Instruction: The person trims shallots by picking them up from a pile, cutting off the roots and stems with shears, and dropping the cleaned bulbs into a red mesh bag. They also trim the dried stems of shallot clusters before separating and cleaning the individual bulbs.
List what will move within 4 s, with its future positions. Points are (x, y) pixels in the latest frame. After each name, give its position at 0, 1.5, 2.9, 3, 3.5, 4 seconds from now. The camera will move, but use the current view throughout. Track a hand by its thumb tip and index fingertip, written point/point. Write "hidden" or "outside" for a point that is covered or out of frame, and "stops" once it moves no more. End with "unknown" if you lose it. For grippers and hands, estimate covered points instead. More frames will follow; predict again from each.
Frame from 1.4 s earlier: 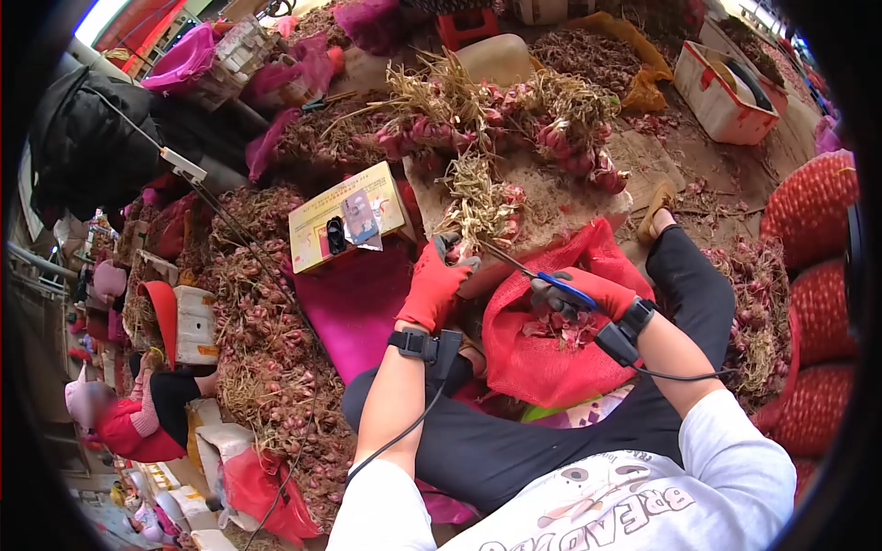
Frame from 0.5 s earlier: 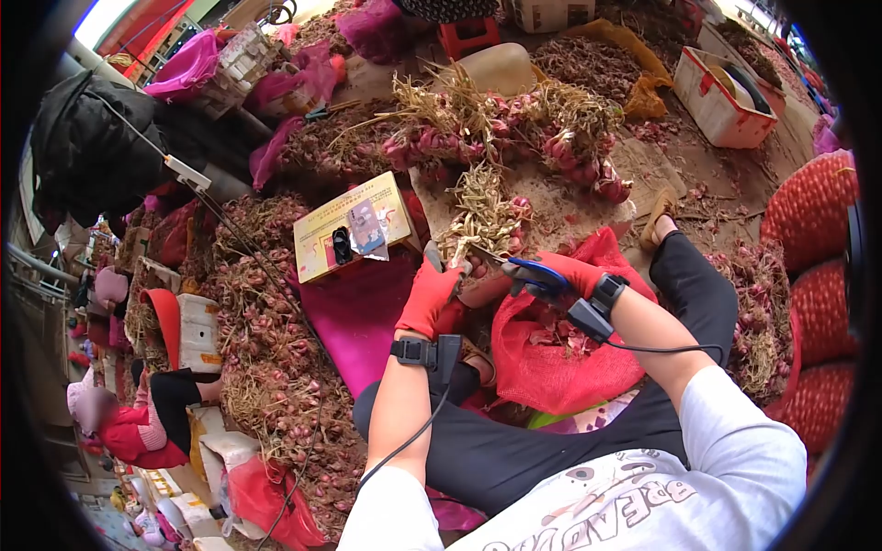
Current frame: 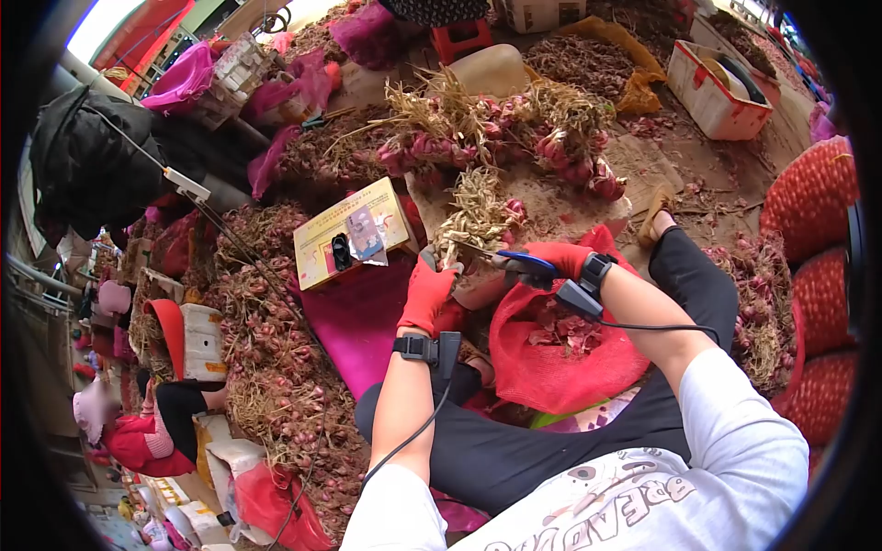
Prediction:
blue-handled shears: (499, 253) (495, 268) (600, 313) (601, 311) (599, 311) (593, 316)
single red shallot: hidden hidden (565, 336) (558, 334) (568, 328) (547, 325)
shallot bunch with dried stems: (478, 216) (475, 221) (497, 213) stops
left hand: (458, 265)/(438, 245) (456, 273)/(436, 249) (573, 352)/(565, 323) (571, 350)/(555, 323) (567, 343)/(564, 321) (537, 325)/(548, 312)
right hand: (501, 266)/(512, 283) (494, 280)/(511, 273) (587, 339)/(585, 326) (591, 341)/(587, 330) (586, 332)/(581, 328) (592, 322)/(596, 312)

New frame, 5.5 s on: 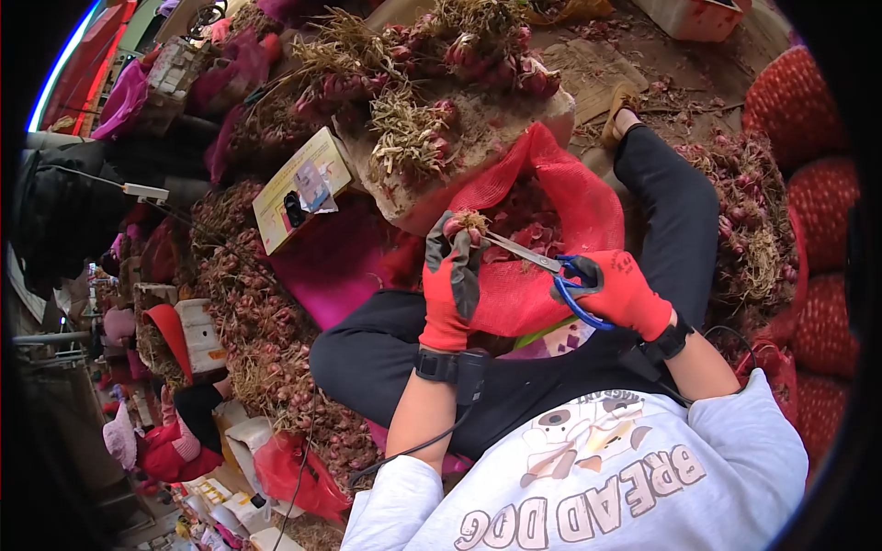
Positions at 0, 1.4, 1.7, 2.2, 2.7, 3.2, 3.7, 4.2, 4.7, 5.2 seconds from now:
blue-handled shears: (557, 267) (555, 276) (559, 274) (558, 267) (530, 203) (541, 202) (548, 213) (572, 264) (569, 268) (564, 271)
single red shallot: (460, 229) (482, 243) (484, 245) (479, 241) (497, 243) (501, 244) (486, 248) (475, 236) (479, 243) (486, 243)
left hand: (460, 239)/(451, 216) (484, 252)/(475, 232) (489, 256)/(473, 230) (487, 253)/(473, 228) (486, 252)/(489, 231) (499, 258)/(500, 235) (469, 242)/(485, 247) (481, 242)/(466, 217) (488, 254)/(476, 224) (497, 253)/(484, 226)
right hand: (565, 290)/(571, 281) (552, 297)/(567, 302) (555, 293)/(570, 298) (564, 288)/(565, 297) (518, 236)/(517, 235) (527, 230)/(528, 239) (538, 235)/(551, 242) (582, 296)/(587, 272) (583, 298)/(583, 276) (567, 294)/(572, 277)

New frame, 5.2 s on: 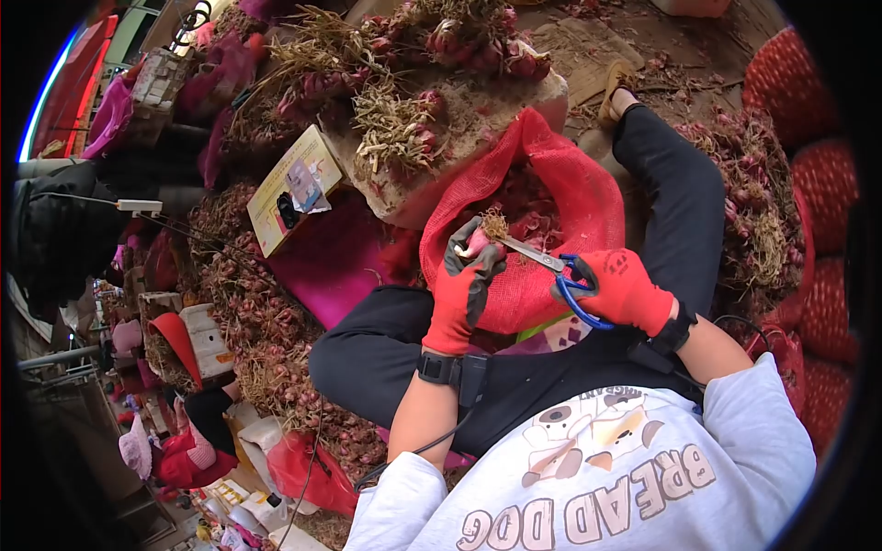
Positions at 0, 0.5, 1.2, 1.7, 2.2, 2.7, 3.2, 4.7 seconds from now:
left hand: (490, 251)/(475, 222) (495, 254)/(475, 221) (487, 254)/(466, 221) (483, 256)/(470, 220) (481, 254)/(467, 219) (482, 252)/(472, 221) (484, 254)/(475, 225) (461, 242)/(463, 217)
right hand: (564, 292)/(569, 273) (544, 299)/(562, 273) (552, 279)/(574, 271) (563, 298)/(581, 271) (556, 293)/(577, 269) (558, 290)/(577, 260) (564, 291)/(581, 263) (580, 292)/(589, 259)

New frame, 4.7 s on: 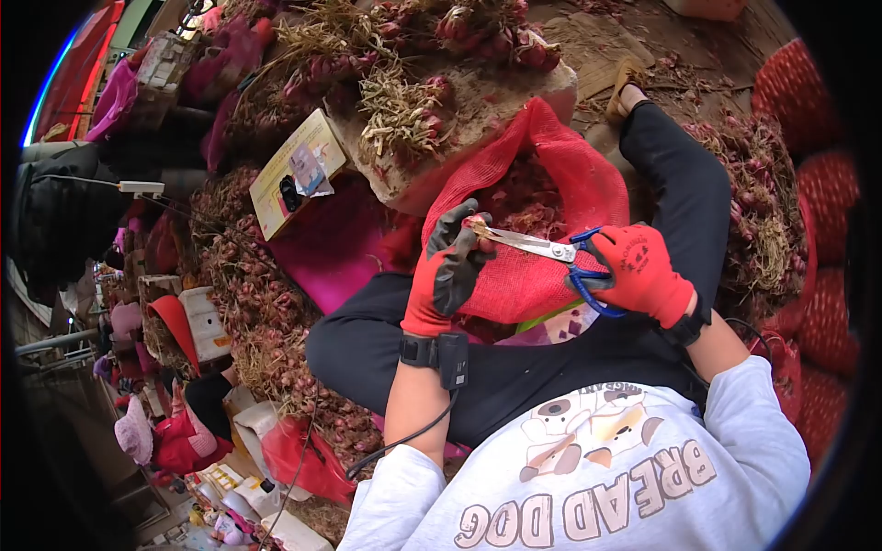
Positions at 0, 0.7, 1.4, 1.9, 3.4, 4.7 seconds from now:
blue-handled shears: (571, 253) (581, 257) (578, 268) (577, 271) (574, 259) (529, 205)
single red shallot: (477, 231) (476, 255) (484, 270) (487, 272) (481, 239) (511, 235)
left hand: (464, 227)/(467, 202) (462, 229)/(495, 224) (475, 238)/(513, 245) (478, 236)/(515, 248) (496, 253)/(486, 214) (512, 258)/(496, 246)
right hand: (583, 283)/(593, 250) (583, 285)/(591, 248) (587, 290)/(597, 259) (589, 294)/(599, 265) (574, 279)/(597, 263) (531, 229)/(515, 232)

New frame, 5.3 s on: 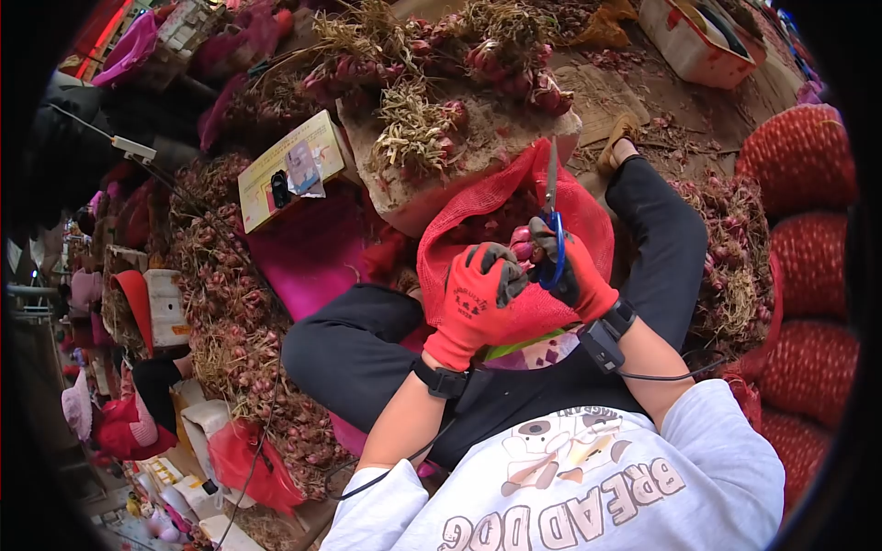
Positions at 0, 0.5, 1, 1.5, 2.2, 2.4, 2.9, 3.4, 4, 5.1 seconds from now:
blue-handled shears: (551, 215) (563, 213) (538, 220) (559, 203) (569, 223) (564, 221) (558, 216) (550, 221) (557, 218) (543, 221)
single red shallot: (522, 245) (539, 240) (519, 253) (528, 234) (485, 247) (510, 260) (515, 261) (502, 247) (482, 239) (496, 247)
left hand: (513, 285)/(511, 274) (524, 268)/(515, 242) (497, 273)/(499, 250) (498, 258)/(500, 249) (468, 237)/(492, 234) (497, 244)/(517, 236) (502, 250)/(524, 252) (501, 257)/(507, 241) (451, 235)/(472, 217) (478, 245)/(494, 225)
right hand: (542, 233)/(533, 230) (559, 223)/(545, 228) (535, 241)/(516, 242) (547, 221)/(529, 223) (550, 247)/(540, 224) (539, 253)/(533, 225) (534, 250)/(532, 232) (527, 248)/(528, 238) (542, 239)/(539, 227) (529, 245)/(525, 234)

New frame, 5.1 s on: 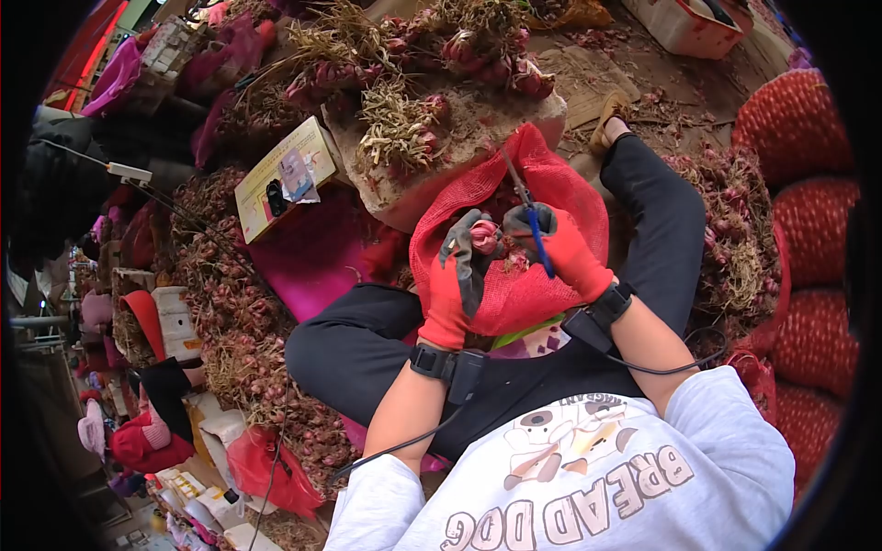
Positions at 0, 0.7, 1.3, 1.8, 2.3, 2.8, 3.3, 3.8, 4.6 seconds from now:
blue-handled shears: (528, 207) (535, 238) (537, 214) (510, 247) (555, 204) (478, 282) (490, 250) (543, 204) (535, 236)
single red shallot: (482, 237) (469, 239) (490, 241) (488, 233) (466, 244) (474, 255) (480, 265) (469, 245) hidden
left hand: (463, 236)/(479, 215) (453, 229)/(467, 208) (488, 245)/(491, 218) (485, 251)/(487, 218) (454, 227)/(492, 228) (467, 244)/(493, 255) (470, 238)/(495, 253) (448, 230)/(488, 232) (275, 395)/(272, 378)
right hand: (515, 232)/(512, 221) (523, 255)/(520, 247) (521, 238)/(514, 233) (512, 255)/(517, 237) (537, 227)/(527, 224) (503, 282)/(491, 253) (502, 262)/(501, 233) (540, 224)/(535, 219) (538, 249)/(548, 235)

